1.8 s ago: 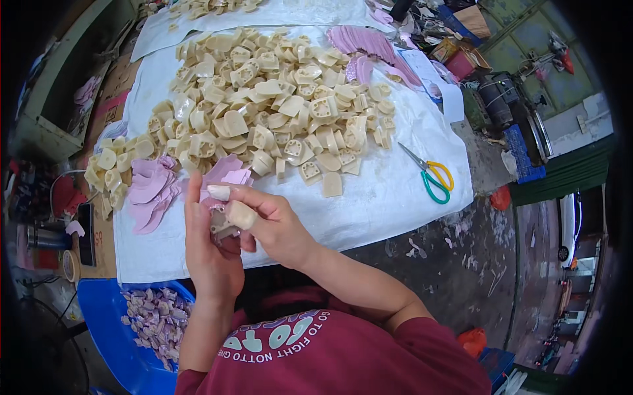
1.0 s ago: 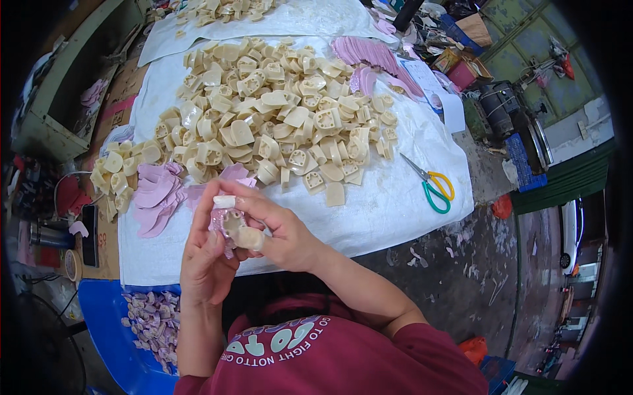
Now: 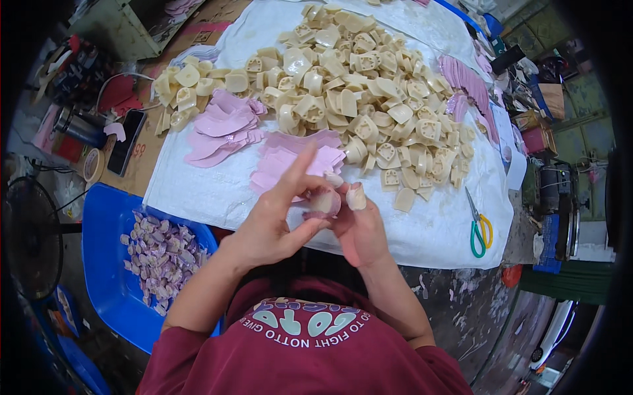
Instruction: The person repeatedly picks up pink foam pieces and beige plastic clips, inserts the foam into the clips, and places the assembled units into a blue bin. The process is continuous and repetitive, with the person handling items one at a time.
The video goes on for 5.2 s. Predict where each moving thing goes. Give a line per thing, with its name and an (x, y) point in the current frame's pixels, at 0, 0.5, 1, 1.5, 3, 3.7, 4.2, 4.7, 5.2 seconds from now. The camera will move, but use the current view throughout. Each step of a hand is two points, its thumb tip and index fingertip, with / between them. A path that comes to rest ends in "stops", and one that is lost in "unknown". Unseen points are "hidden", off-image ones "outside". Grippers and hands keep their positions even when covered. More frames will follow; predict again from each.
beige plastic piece with pink covering: (323, 202) (327, 214) (327, 197) (325, 189) hidden hidden hidden hidden hidden
beige plastic piece: (404, 199) (404, 199) (404, 199) (404, 199) hidden (416, 208) (322, 214) (316, 210) (324, 200)
pink foam strip: hidden hidden hidden hidden (306, 166) (308, 186) (306, 187) (298, 190) (318, 194)
left hand: (321, 222)/(315, 145) (312, 225)/(328, 192) (330, 214)/(319, 187) (337, 195)/(313, 177) (302, 211)/(295, 181) (288, 169)/(307, 163) (292, 179)/(313, 168) (286, 189)/(314, 176) (311, 201)/(320, 194)
right hand: (352, 188)/(325, 179) (345, 205)/(336, 195) (350, 177)/(333, 173) (345, 172)/(330, 164) (347, 154)/(356, 140) (421, 218)/(417, 203) (338, 218)/(346, 208) (333, 217)/(342, 210) (339, 216)/(339, 202)

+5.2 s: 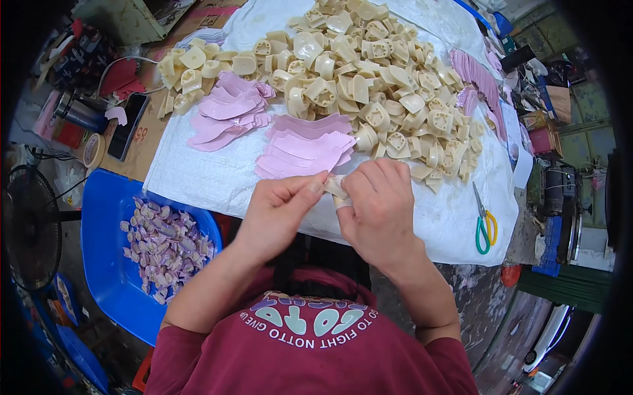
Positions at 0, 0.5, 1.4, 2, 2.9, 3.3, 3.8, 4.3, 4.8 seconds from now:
beige plastic piece: (335, 187) (337, 196) (333, 191) (346, 199) (345, 191) (335, 189) (342, 172) (317, 173) (346, 174)
pink foam strip: (328, 181) (326, 196) (347, 193) (358, 198) (339, 202) (325, 199) (336, 156) (309, 167) (324, 167)
left hand: (321, 188)/(329, 181) (328, 187)/(334, 183) (323, 206)/(321, 194) (329, 210)/(339, 203) (334, 192)/(330, 184) (323, 190)/(321, 180) (302, 154)/(335, 134) (301, 145)/(304, 113) (317, 162)/(327, 121)
right hand: (349, 204)/(351, 190) (342, 207)/(349, 198) (347, 205)/(363, 170) (371, 210)/(360, 187) (349, 190)/(349, 179) (337, 193)/(342, 187) (345, 176)/(348, 146) (312, 165)/(303, 139) (328, 191)/(331, 140)

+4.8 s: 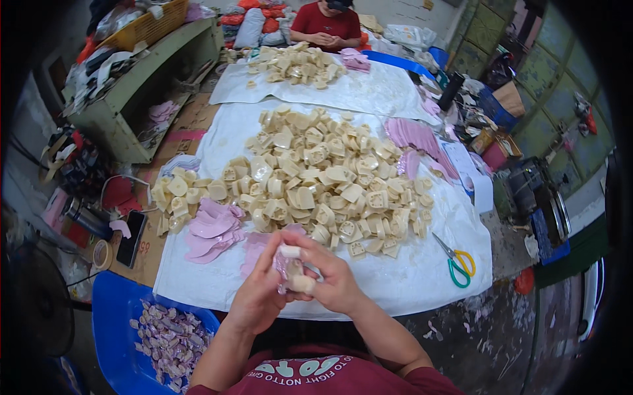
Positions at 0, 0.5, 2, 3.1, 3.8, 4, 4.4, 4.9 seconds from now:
beige plastic piece: (292, 270) (295, 282) (300, 280) (289, 267) (281, 308) (186, 311) hidden hidden
pink foam strip: (282, 267) (296, 285) (299, 287) (290, 272) (278, 310) (187, 314) hidden hidden
pink foam strip: hidden hidden hidden hidden (263, 271) (263, 271) (263, 271) (277, 267)
left hand: (272, 266)/(280, 232) (298, 299)/(266, 235) (313, 287)/(294, 271) (288, 273)/(282, 254) (259, 278)/(291, 273) (175, 294)/(188, 296) (192, 301)/(170, 284) (267, 266)/(278, 258)
right hand: (290, 282)/(283, 247) (303, 273)/(285, 256) (312, 267)/(304, 263) (298, 268)/(291, 256) (283, 293)/(275, 311) (259, 317)/(260, 313) (291, 277)/(288, 266) (333, 254)/(338, 238)

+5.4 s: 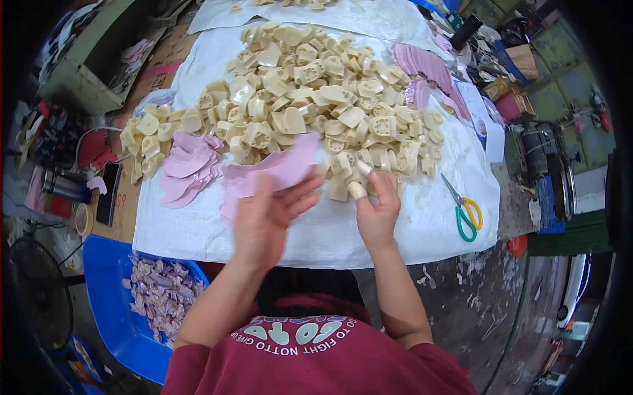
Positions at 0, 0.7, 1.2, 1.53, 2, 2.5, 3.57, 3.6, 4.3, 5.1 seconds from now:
beige plastic piece: (339, 188) (334, 193) (295, 206) (275, 239) (275, 237) (285, 235) (281, 234) (281, 231) (281, 222) (287, 236)
pink foam strip: (282, 168) (313, 126) (293, 167) (238, 196) (220, 223) (223, 228) (252, 247) (253, 243) (261, 241) (274, 238)
beige plastic piece: hidden (316, 168) (317, 179) (319, 187) stops
left hand: (266, 174)/(295, 160) (288, 127)/(324, 146) (274, 161)/(305, 160) (235, 186)/(258, 171) (227, 209)/(256, 188) (235, 210)/(267, 191) (278, 229)/(277, 228) (278, 226)/(278, 226) (272, 218)/(274, 217) (274, 250)/(279, 244)
right hand: (362, 187)/(365, 166) (350, 200)/(339, 181) (316, 213)/(312, 185) (286, 244)/(281, 225) (290, 238)/(291, 228) (298, 239)/(301, 226) (296, 235)/(299, 229) (293, 234)/(298, 227) (281, 233)/(292, 224) (320, 238)/(307, 223)

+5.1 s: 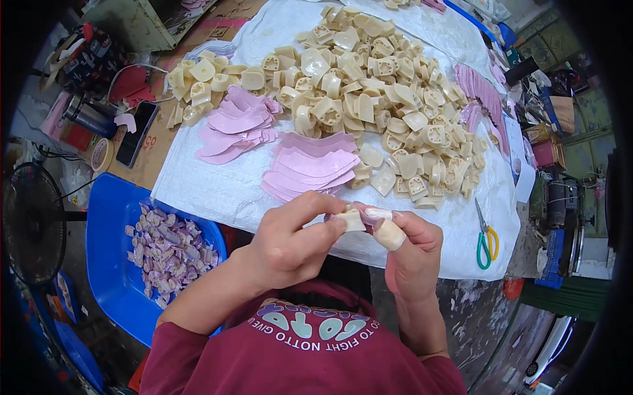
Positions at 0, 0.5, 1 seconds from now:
beige plastic piece: (349, 219) (343, 201) (351, 201)
pink foam strip: (367, 218) (346, 196) (361, 206)
left hand: (327, 231)/(342, 226) (334, 211)/(340, 207) (340, 206)/(346, 202)
right hand: (381, 228)/(371, 211) (375, 219)/(370, 201) (396, 206)/(383, 186)

